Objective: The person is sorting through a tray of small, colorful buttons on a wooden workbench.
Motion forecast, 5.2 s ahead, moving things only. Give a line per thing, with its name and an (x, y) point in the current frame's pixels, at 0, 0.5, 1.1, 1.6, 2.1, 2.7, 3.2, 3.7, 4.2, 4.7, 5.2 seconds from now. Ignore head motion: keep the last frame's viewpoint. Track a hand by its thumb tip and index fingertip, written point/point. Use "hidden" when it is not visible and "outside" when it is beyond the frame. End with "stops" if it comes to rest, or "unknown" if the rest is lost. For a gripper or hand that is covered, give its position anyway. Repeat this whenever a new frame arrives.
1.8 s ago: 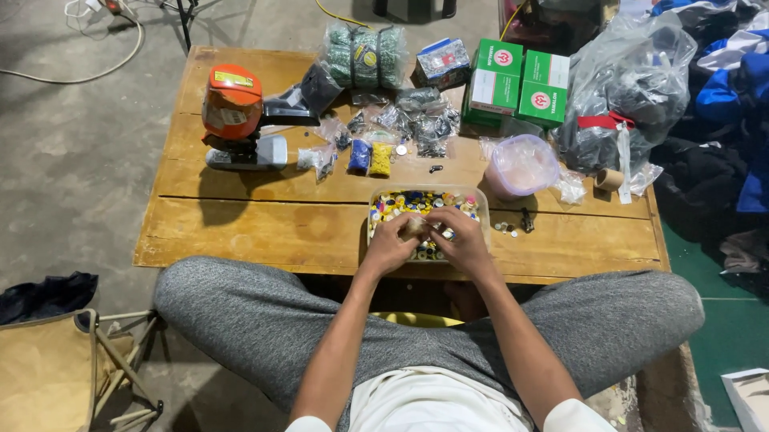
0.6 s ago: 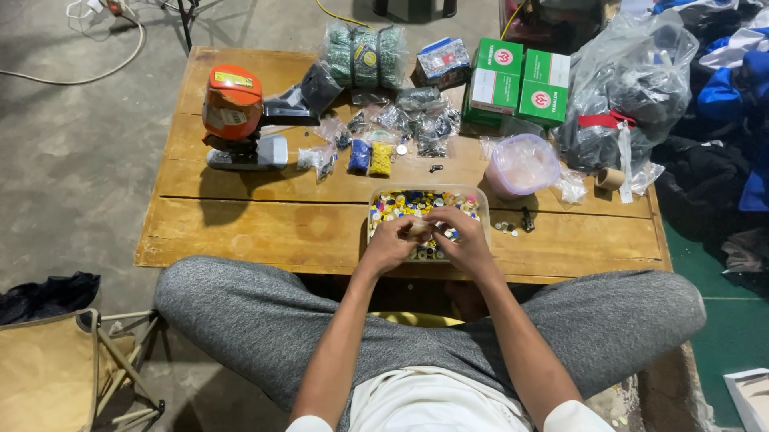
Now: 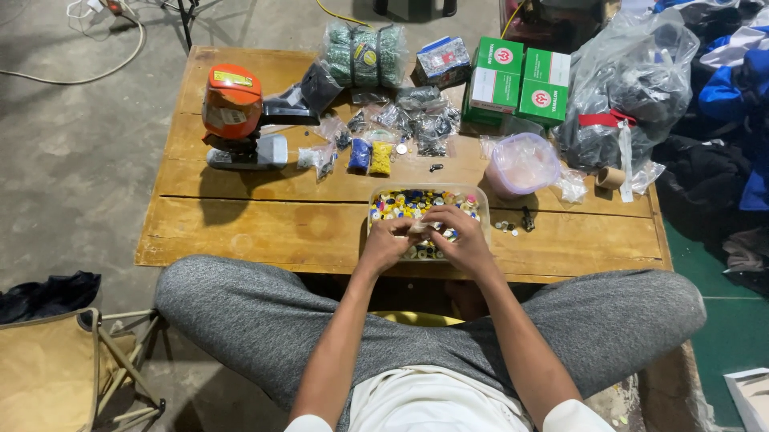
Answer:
small clear plastic bag of cream buttons: (417, 227) (419, 226) (416, 225) (411, 229) (410, 222) stops
left hand: (427, 237)/(426, 227) (427, 234)/(428, 229) (428, 238)/(429, 222) (418, 244)/(424, 219) (428, 227)/(417, 214) (429, 223)/(411, 203) (427, 222)/(411, 208) stops
right hand: (426, 229)/(422, 220) (430, 225)/(425, 214) (428, 225)/(424, 218) (422, 230)/(417, 219) (437, 209)/(431, 207) (421, 239)/(421, 237) (428, 225)/(421, 216) (438, 216)/(430, 207) (444, 210)/(436, 198) (449, 215)/(436, 200) (446, 221)/(432, 209)

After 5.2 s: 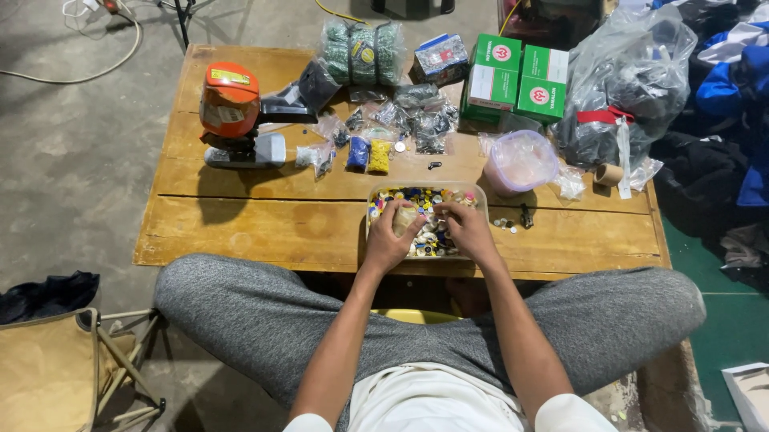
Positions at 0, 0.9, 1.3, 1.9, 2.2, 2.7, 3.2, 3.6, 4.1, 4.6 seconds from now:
left hand: (429, 219)/(413, 207) (429, 221)/(414, 208) (431, 240)/(420, 220) (434, 230)/(412, 215) stops
right hand: (446, 219)/(432, 207) (441, 210)/(438, 197) (428, 219)/(428, 208) (433, 227)/(431, 209) (437, 230)/(430, 220) (442, 223)/(435, 213) (445, 224)/(439, 215) stops

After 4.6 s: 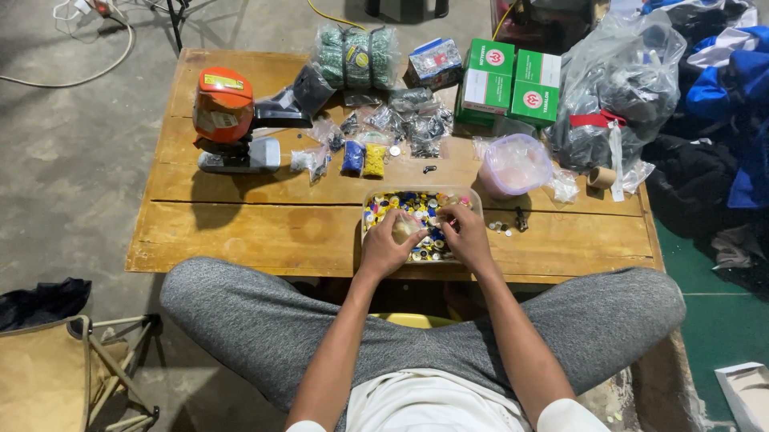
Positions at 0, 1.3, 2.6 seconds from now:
left hand: (429, 233)/(409, 221) (416, 228)/(403, 212) (412, 225)/(406, 215)
right hand: (442, 223)/(436, 213) (424, 228)/(417, 221) (426, 229)/(416, 216)

